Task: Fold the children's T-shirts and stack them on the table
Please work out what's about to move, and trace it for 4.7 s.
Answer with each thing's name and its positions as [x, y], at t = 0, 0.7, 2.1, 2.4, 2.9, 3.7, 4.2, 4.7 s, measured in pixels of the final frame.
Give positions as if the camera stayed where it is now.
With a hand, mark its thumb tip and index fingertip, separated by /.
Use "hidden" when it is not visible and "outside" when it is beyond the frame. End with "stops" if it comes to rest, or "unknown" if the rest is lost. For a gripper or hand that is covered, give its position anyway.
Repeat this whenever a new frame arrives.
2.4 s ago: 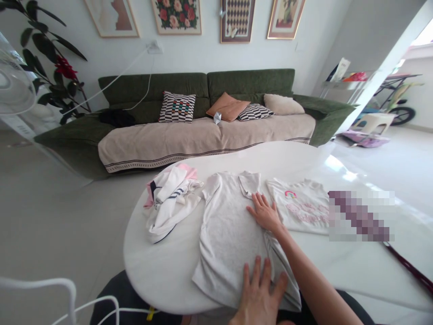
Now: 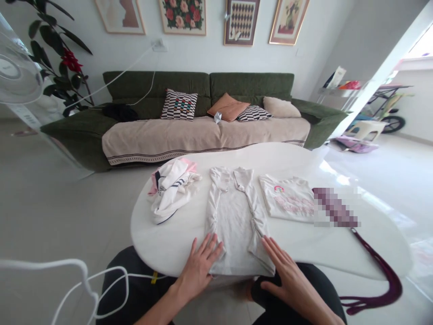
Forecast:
light grey T-shirt with blue lettering: [237, 221] [239, 254] [233, 220] [234, 221] [232, 238] [235, 225] [231, 227] [232, 225]
left hand: [209, 273]/[223, 245] outside/[223, 322] [231, 215]/[225, 198] unknown
right hand: [268, 277]/[262, 242] [299, 314]/[269, 304] [238, 210]/[241, 197] [238, 210]/[242, 197] [238, 224]/[241, 208] [267, 198]/[264, 196] [265, 250]/[261, 246] [243, 256]/[242, 241]

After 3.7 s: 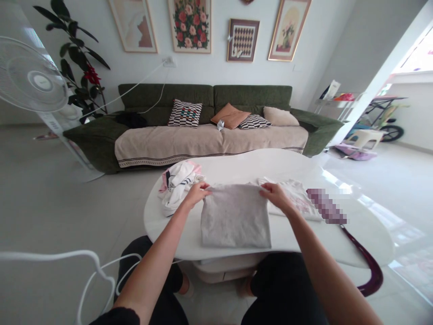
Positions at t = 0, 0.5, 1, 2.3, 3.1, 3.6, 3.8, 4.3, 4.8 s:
white power bank: hidden hidden [222, 263] [222, 263] [217, 263] [225, 282] [229, 277] [235, 277] [235, 276]
left hand: [211, 193]/[211, 190] [206, 234]/[210, 230] [218, 225]/[217, 218] [222, 306]/[227, 291] [203, 269]/[201, 256] [209, 304]/[202, 274] [210, 297]/[202, 262] [208, 280]/[222, 296] [207, 277]/[226, 302]
right hand: [263, 193]/[261, 192] [261, 238]/[258, 235] [242, 242]/[241, 231] [248, 238]/[238, 233] unknown

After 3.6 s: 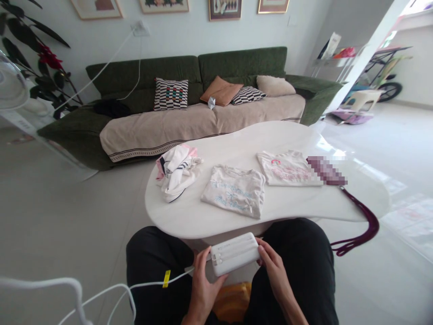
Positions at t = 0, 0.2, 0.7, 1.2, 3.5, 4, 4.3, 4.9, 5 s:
white power bank: [234, 253] [237, 249] [243, 249] [243, 247] hidden hidden hidden hidden hidden
left hand: [220, 273]/[210, 249] [221, 268]/[209, 239] [216, 255]/[232, 266] [216, 253]/[237, 271] [220, 248]/[227, 236] [228, 199]/[224, 186] [223, 201]/[220, 189] [207, 173]/[208, 173] [207, 173]/[208, 173]
right hand: [260, 248]/[254, 240] [266, 244]/[258, 234] [267, 225]/[261, 234] [264, 220]/[266, 235] [258, 226]/[253, 228] [243, 206]/[246, 191] [247, 206]/[245, 192] [256, 173]/[254, 174] [255, 173]/[254, 174]

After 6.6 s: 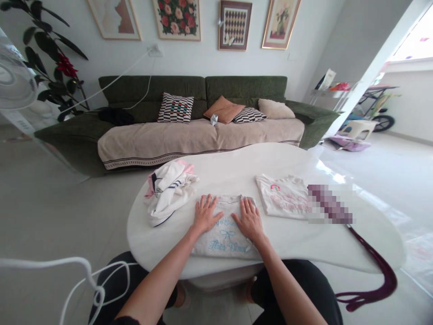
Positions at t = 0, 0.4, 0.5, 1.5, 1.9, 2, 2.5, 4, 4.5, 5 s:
light grey T-shirt with blue lettering: [227, 227] [227, 227] [227, 227] [241, 231] [295, 191] [296, 188] [295, 191] [289, 202] stops
white number 7 T-shirt with navy trim: [170, 191] [170, 191] [170, 191] [170, 191] [170, 191] [170, 191] [170, 191] hidden [211, 221] [238, 238]
left hand: [222, 213]/[217, 198] [221, 218]/[215, 202] [221, 217]/[215, 202] [215, 229]/[214, 215] [268, 192]/[266, 180] [271, 189]/[269, 179] [270, 199]/[263, 185] unknown
right hand: [234, 214]/[242, 200] [233, 217]/[240, 202] [234, 217]/[240, 201] [261, 218]/[259, 213] [310, 189]/[310, 186] [313, 186]/[314, 183] [317, 195]/[317, 188] [230, 230]/[235, 206] [232, 218]/[235, 196] [254, 187]/[250, 186]

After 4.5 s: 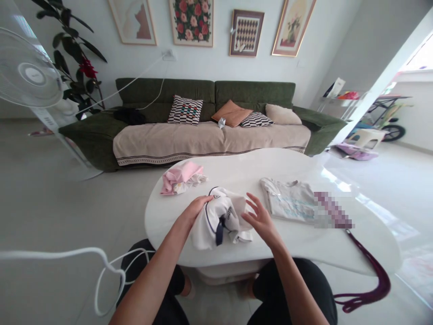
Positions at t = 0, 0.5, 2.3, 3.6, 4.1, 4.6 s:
white number 7 T-shirt with navy trim: [221, 218] [245, 235] [249, 239] [232, 214] [255, 200] [242, 152]
left hand: [218, 199]/[221, 199] [193, 177]/[199, 178] [202, 174]/[202, 172] [190, 228]/[189, 231] [155, 176]/[156, 169] [179, 123]/[179, 119]
right hand: [242, 215]/[245, 196] [263, 189]/[258, 189] unknown

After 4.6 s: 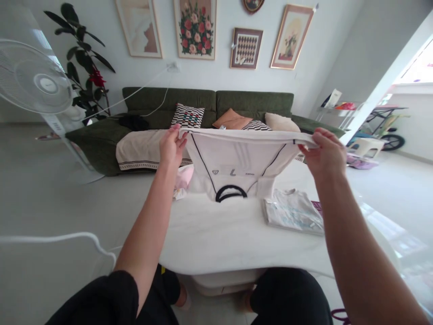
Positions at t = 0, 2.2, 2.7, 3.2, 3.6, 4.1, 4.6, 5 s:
white number 7 T-shirt with navy trim: [238, 161] [236, 221] [244, 223] [248, 223] [245, 223] [245, 223] [243, 223] [232, 224]
left hand: [180, 133]/[180, 129] [196, 177]/[196, 179] [223, 175]/[222, 173] [229, 189]/[228, 184] [233, 214]/[226, 201] stops
right hand: [324, 133]/[315, 129] [199, 244]/[194, 239] [232, 244]/[232, 239] [232, 244]/[230, 232] [214, 255]/[217, 233] [273, 193]/[277, 200] [263, 184]/[262, 185] [228, 199]/[229, 194]

